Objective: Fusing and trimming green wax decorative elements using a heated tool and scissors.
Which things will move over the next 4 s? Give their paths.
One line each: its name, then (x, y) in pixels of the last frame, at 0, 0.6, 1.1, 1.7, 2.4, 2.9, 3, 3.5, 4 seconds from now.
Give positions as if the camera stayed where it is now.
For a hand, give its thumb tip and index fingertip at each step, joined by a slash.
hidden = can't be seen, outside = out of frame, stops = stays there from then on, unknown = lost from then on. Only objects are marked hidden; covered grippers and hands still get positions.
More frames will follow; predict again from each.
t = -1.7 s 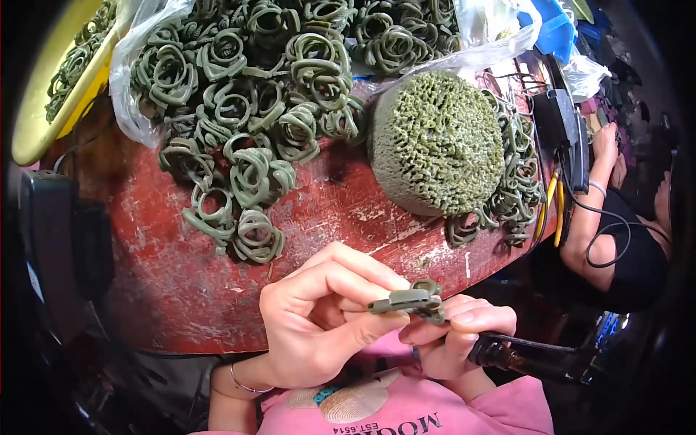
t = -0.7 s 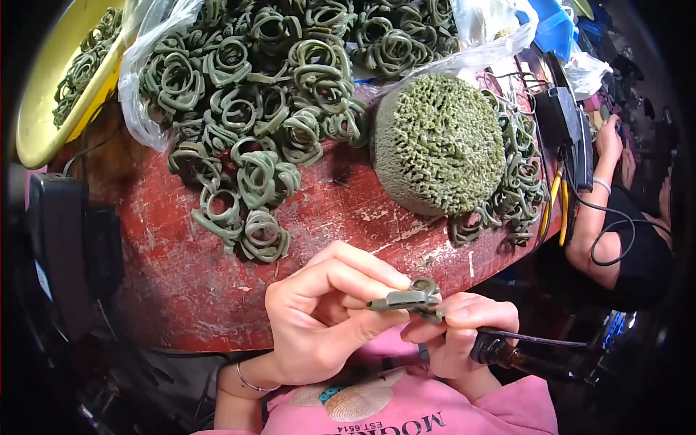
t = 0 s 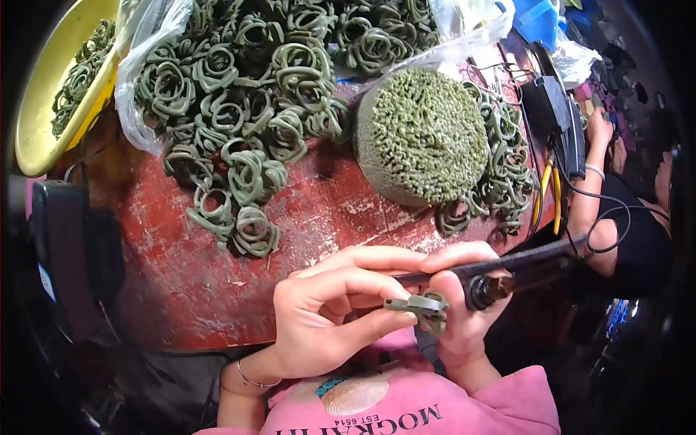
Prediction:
green wax ring cluster: (421, 308) (407, 285) (409, 278) (402, 277) (406, 277) (392, 265) (391, 267) (384, 257) (382, 253)
soldering iron: (487, 289) (523, 305) (524, 319) (518, 303) (499, 304) (518, 318) (516, 321) (500, 328) (497, 332)
flat metal blade: (495, 264) (521, 287) (516, 297) (510, 283) (502, 280) (510, 299) (508, 299) (491, 307) (489, 309)
left hand: (413, 311)/(404, 297) (393, 298)/(386, 284) (396, 292)/(370, 286) (399, 298)/(381, 296) (397, 300)/(384, 292) (383, 281)/(369, 276) (378, 283)/(368, 278) (378, 284)/(373, 302) (377, 276)/(374, 296)
right hand: (436, 272)/(438, 255) (510, 292)/(481, 279) (504, 301)/(483, 279) (513, 294)/(482, 272) (463, 295)/(442, 284) (506, 300)/(482, 282) (504, 307)/(477, 283) (463, 317)/(444, 285) (459, 313)/(443, 281)

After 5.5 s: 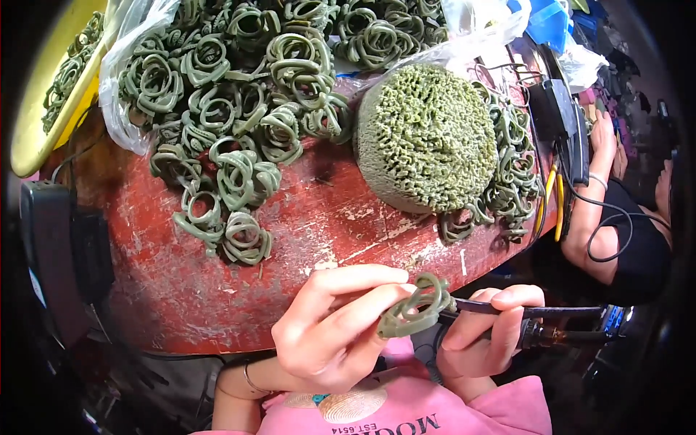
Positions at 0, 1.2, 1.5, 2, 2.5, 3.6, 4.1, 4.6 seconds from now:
green wax ring cluster: (418, 307) (366, 276) (350, 274) (348, 272) (348, 273) (350, 270) (349, 263) (349, 272)
soldering iron: (533, 332) (499, 321) (453, 307) (436, 299) (435, 298) (438, 297) (453, 300) (447, 298)
flat metal blade: (526, 312) (510, 293) (471, 325) (463, 320) stops
left hand: (392, 313)/(401, 285) (342, 294)/(345, 278) (331, 294)/(330, 278) (327, 289)/(327, 275) (325, 290)/(325, 276) (329, 288)/(327, 272) (331, 292)/(327, 276) (334, 300)/(328, 286)
right hand: (508, 322)/(494, 293) (446, 344)/(485, 293) (421, 345)/(442, 282) (404, 326)/(437, 290) (401, 323)/(438, 291) (404, 320)/(438, 292) (422, 322)/(443, 291) (415, 319)/(441, 291)

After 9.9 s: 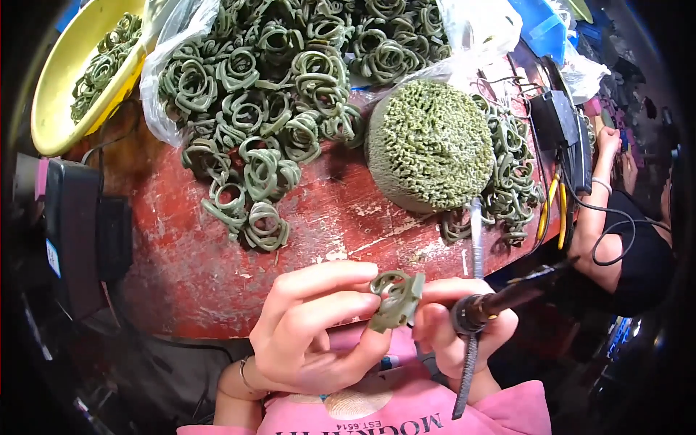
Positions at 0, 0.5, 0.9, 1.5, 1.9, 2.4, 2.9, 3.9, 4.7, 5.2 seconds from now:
green wax ring cluster: (397, 299) (369, 280) (367, 281) (366, 281) (366, 281) (364, 280) (360, 280) (364, 280) (331, 266) (334, 256)
soldering iron: (478, 310) (449, 303) (444, 299) (447, 300) (455, 299) (447, 300) (455, 303) (447, 305) (535, 97) (554, 179)
flat metal blade: (475, 321) (466, 317) (465, 317) (466, 317) (473, 316) (469, 316) (472, 317) (467, 316) (521, 137) (537, 268)
left hand: (377, 313)/(360, 297) (347, 292)/(328, 277) (346, 294)/(325, 278) (349, 296)/(326, 279) (349, 296)/(326, 278) (349, 296)/(326, 279) (342, 293)/(316, 280) (344, 294)/(321, 279) (321, 274)/(311, 250) (342, 273)/(319, 257)
right hand: (410, 322)/(422, 286) (435, 319)/(445, 297) (428, 312)/(444, 296) (411, 321)/(440, 294) (427, 320)/(444, 296) (435, 310)/(444, 297) (437, 314)/(446, 299) (409, 320)/(439, 296) (527, 99)/(540, 117) (524, 195)/(541, 198)

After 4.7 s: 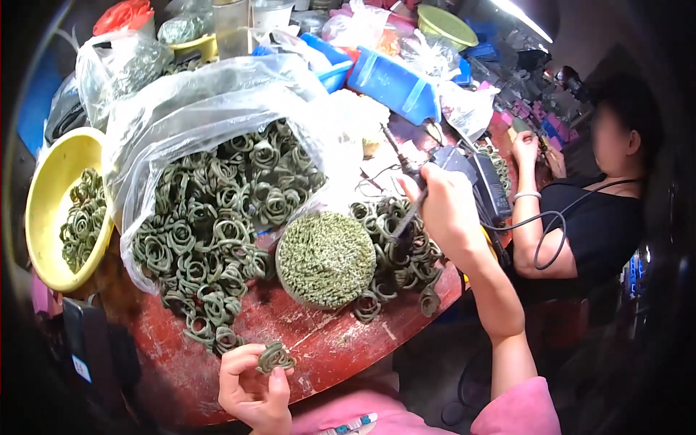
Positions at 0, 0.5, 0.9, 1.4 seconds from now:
green wax ring cluster: (276, 358) (281, 351) (292, 356) (293, 354)
soldering iron: (414, 172) (438, 243) (372, 369) (374, 364)
flat metal blade: (411, 213) (446, 316) (402, 366) (403, 367)
left hand: (272, 364)/(260, 350) (290, 361)/(271, 354) (296, 367)/(279, 361) (294, 367)/(276, 361)
right hand: (406, 179)/(426, 186) (414, 267)/(433, 261) (362, 387)/(377, 362) (365, 383)/(378, 359)

